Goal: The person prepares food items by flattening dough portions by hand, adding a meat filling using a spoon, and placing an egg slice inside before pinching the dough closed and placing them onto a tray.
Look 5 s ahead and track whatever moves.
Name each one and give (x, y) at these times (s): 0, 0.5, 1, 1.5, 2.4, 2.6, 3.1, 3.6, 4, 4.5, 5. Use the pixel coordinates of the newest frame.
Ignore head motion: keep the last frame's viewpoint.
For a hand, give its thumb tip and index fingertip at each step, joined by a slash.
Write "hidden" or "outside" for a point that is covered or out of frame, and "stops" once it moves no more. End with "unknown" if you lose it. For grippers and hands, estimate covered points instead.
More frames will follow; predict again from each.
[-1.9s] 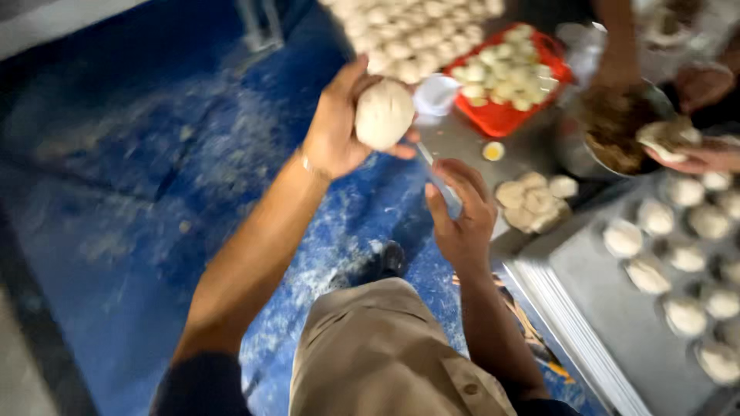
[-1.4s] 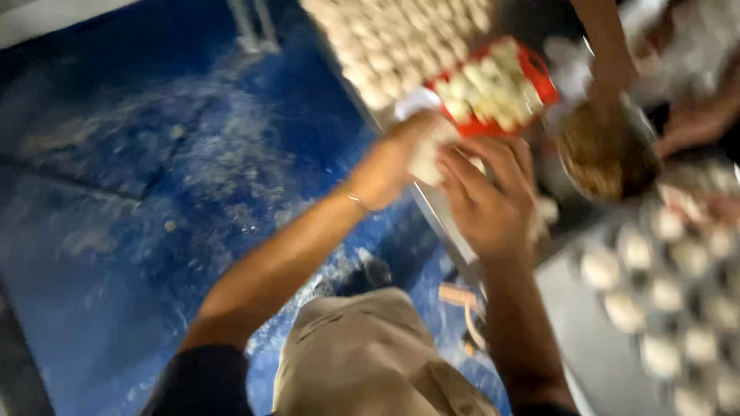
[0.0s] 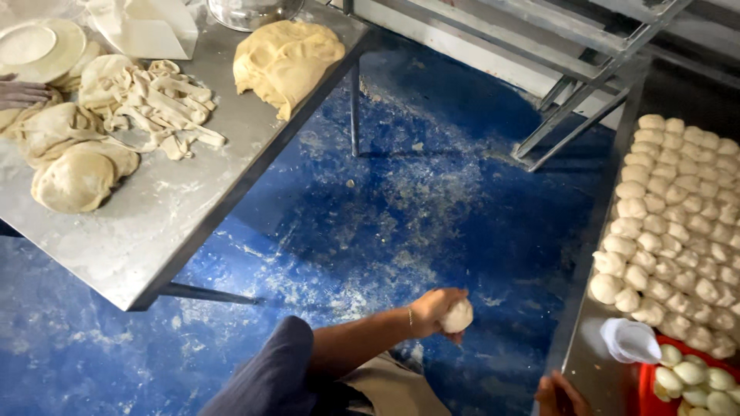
round pleated dough bun: (457, 315) (443, 265) (463, 280) (472, 354) (683, 344) (677, 280) (632, 271) (665, 247) (673, 234) (685, 243) (686, 269)
stack of white paper liners: (630, 341) (630, 341) (630, 341) (630, 341) (613, 301) (612, 286) (574, 284) (580, 266) (571, 267) (587, 287) (564, 303)
single white paper liner: hidden hidden hidden hidden hidden hidden hidden hidden (634, 279) (640, 283) (642, 311)
left hand: (464, 289)/(470, 312) (455, 242)/(461, 260) (477, 257)/(482, 285) (446, 339)/(454, 360) (573, 323)/(589, 314) (547, 302)/(556, 289) (546, 302)/(550, 276) (616, 275)/(622, 295) (623, 273)/(628, 288) (621, 267)/(622, 272) (609, 288)/(616, 277)
right hand: (542, 372)/(553, 356) (513, 337)/(509, 336) (485, 340)/(492, 352) (442, 373)/(454, 349) (598, 373)/(618, 378) (611, 309)/(641, 299) (572, 298)/(593, 295) (600, 282)/(625, 280) (613, 276)/(640, 272) (631, 290)/(657, 290) (639, 310)/(663, 321)

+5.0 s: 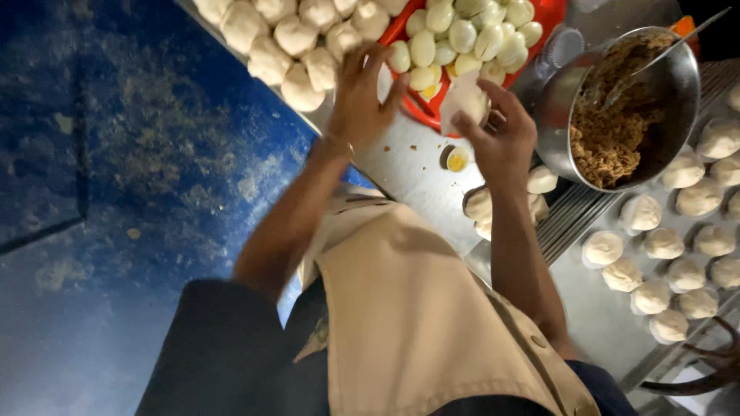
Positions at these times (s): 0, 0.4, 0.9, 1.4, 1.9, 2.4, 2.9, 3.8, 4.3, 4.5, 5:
round pleated dough bun: (471, 104) (466, 126) (559, 224) (603, 294) (634, 346) (639, 334) (617, 293) stops
stack of white paper liners: (379, 83) (398, 99) stops
single white paper liner: (459, 99) (470, 98) (543, 194) (603, 272) (603, 333) hidden hidden hidden hidden hidden hidden
dough portion for a wrapper: hidden hidden hidden hidden (545, 236) (545, 236) (532, 219) (599, 231) (588, 224) (584, 231) (615, 237)
left hand: (401, 79)/(390, 51) (448, 85)/(488, 102) (566, 176)/(576, 204) (599, 252)/(604, 270) (603, 311)/(584, 299) (512, 214)/(511, 201) (511, 230)/(527, 225) (587, 169)/(648, 190) (565, 150)/(638, 169) (557, 158)/(609, 179) (572, 170)/(627, 189)
right hand: (458, 112)/(483, 77) (486, 165)/(542, 115) (568, 229)/(578, 213) (594, 293)/(624, 281) (594, 337)/(628, 328) (602, 312)/(631, 303) (579, 291)/(590, 285) (660, 271)/(719, 206) (597, 307)/(645, 199) (719, 297)/(680, 180) (651, 181)/(652, 118)

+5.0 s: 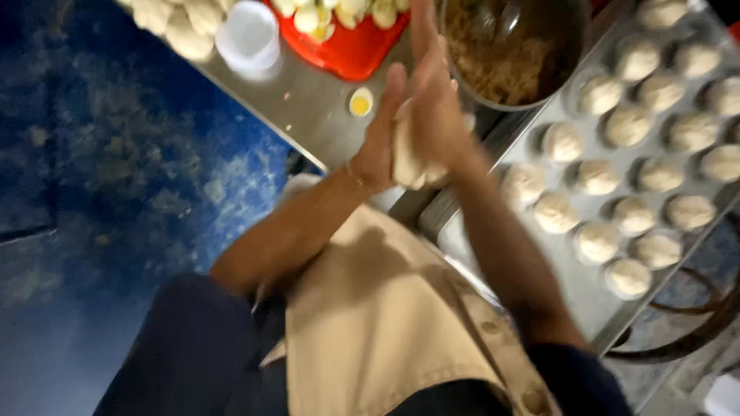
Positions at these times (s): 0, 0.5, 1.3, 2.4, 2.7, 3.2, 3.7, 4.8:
dough portion for a wrapper: (409, 148) (398, 116) (469, 156) (361, 59) (363, 79) (376, 41) (413, 54) (448, 42)
metal spoon: (493, 18) (493, 18) (493, 18) outside (476, 9) (476, 51) (476, 86) (497, 44)
left hand: (372, 80)/(444, 95) (359, 45)/(450, 33) (482, 189)/(515, 93) (358, 85)/(357, 32) (364, 76)/(367, 86) (366, 54)/(375, 55) (405, 73)/(416, 66) (417, 13)/(456, 33)
right hand: (424, 65)/outside (363, 178)/(410, 54) (477, 158)/(480, 95) (482, 14)/outside (470, 19)/(482, 12) (496, 117)/(507, 99) (476, 94)/(474, 98) (508, 93)/(512, 95)

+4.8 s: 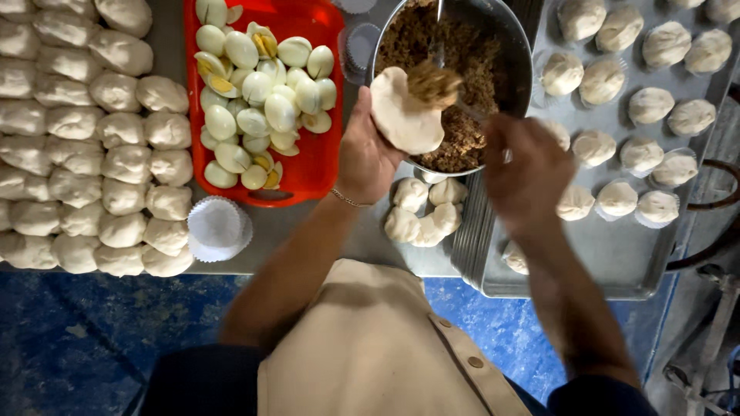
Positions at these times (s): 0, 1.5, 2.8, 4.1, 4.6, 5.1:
dough portion for a wrapper: (406, 111) (388, 104) (368, 114) (278, 192) (276, 208) (280, 202)
metal spoon: (459, 104) (456, 87) (457, 109) (466, 134) stops
boiled egg slice: (353, 205) (353, 205) (353, 205) (353, 205) (348, 198) (368, 174)
left hand: (358, 90)/(404, 77) (373, 100)/(382, 89) (333, 103)/(358, 90) (250, 192)/(266, 166) (250, 208)/(265, 183) (255, 203)/(267, 177)
right hand: (489, 124)/(494, 123) (487, 143)/(484, 128) (500, 134)/(499, 128) (385, 179)/(388, 167) (359, 184)/(364, 169) (379, 163)/(380, 145)

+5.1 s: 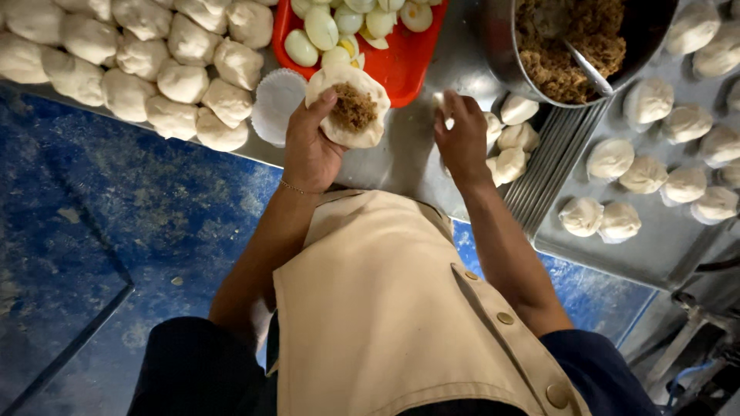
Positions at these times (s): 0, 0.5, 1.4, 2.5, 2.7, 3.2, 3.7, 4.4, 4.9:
dough portion for a wrapper: (348, 105) (344, 106) (386, 88) (398, 124) (400, 140) (395, 139) (391, 141) (412, 111) (408, 112)
boiled egg slice: (442, 106) (425, 115) (376, 110) (365, 183) (366, 199) (364, 190) (359, 194) (408, 156) (403, 160)
left hand: (327, 94)/(341, 76) (323, 94)/(341, 78) (392, 88)/(397, 66) (397, 131)/(410, 99) (402, 146)/(418, 114) (407, 145)/(415, 94) (402, 148)/(413, 96) (423, 119)/(434, 78) (416, 120)/(432, 70)
right hand: (438, 114)/(445, 95) (424, 124)/(431, 112) (403, 112)/(409, 92) (439, 146)/(452, 124) (434, 158)/(446, 111) (431, 150)/(435, 122) (423, 152)/(432, 131) (443, 127)/(461, 93) (440, 128)/(448, 106)

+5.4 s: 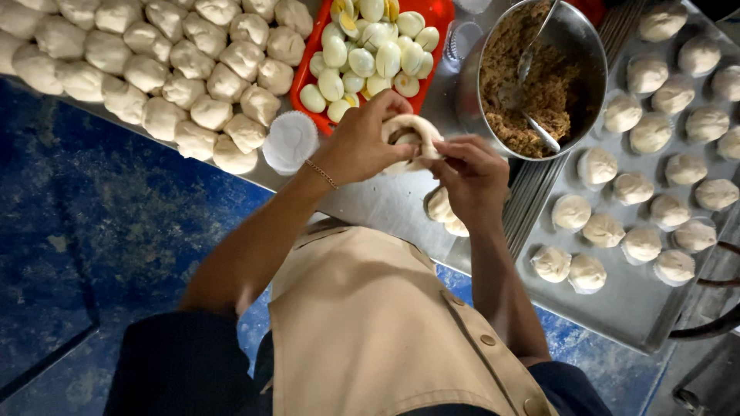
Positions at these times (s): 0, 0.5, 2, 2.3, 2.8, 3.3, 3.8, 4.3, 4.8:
dough portion for a wrapper: (410, 142) (409, 131) (479, 163) (508, 180) (531, 182) (541, 181) (572, 173) (543, 176) (543, 193)
left hand: (414, 151)/(407, 113) (413, 140)/(406, 106) (474, 136)/(489, 127) (502, 164)/(522, 152) (531, 167)/(544, 150) (538, 135)/(547, 154) (573, 154)/(585, 146) (557, 162)/(569, 150) (530, 163)/(545, 171)
right hand: (426, 160)/(433, 140) (426, 155)/(436, 137) (487, 186)/(506, 162) (517, 192)/(532, 178) (543, 189)/(567, 163) (554, 201)/(575, 182) (580, 200)/(599, 186) (549, 192)/(566, 172) (562, 212)/(576, 197)

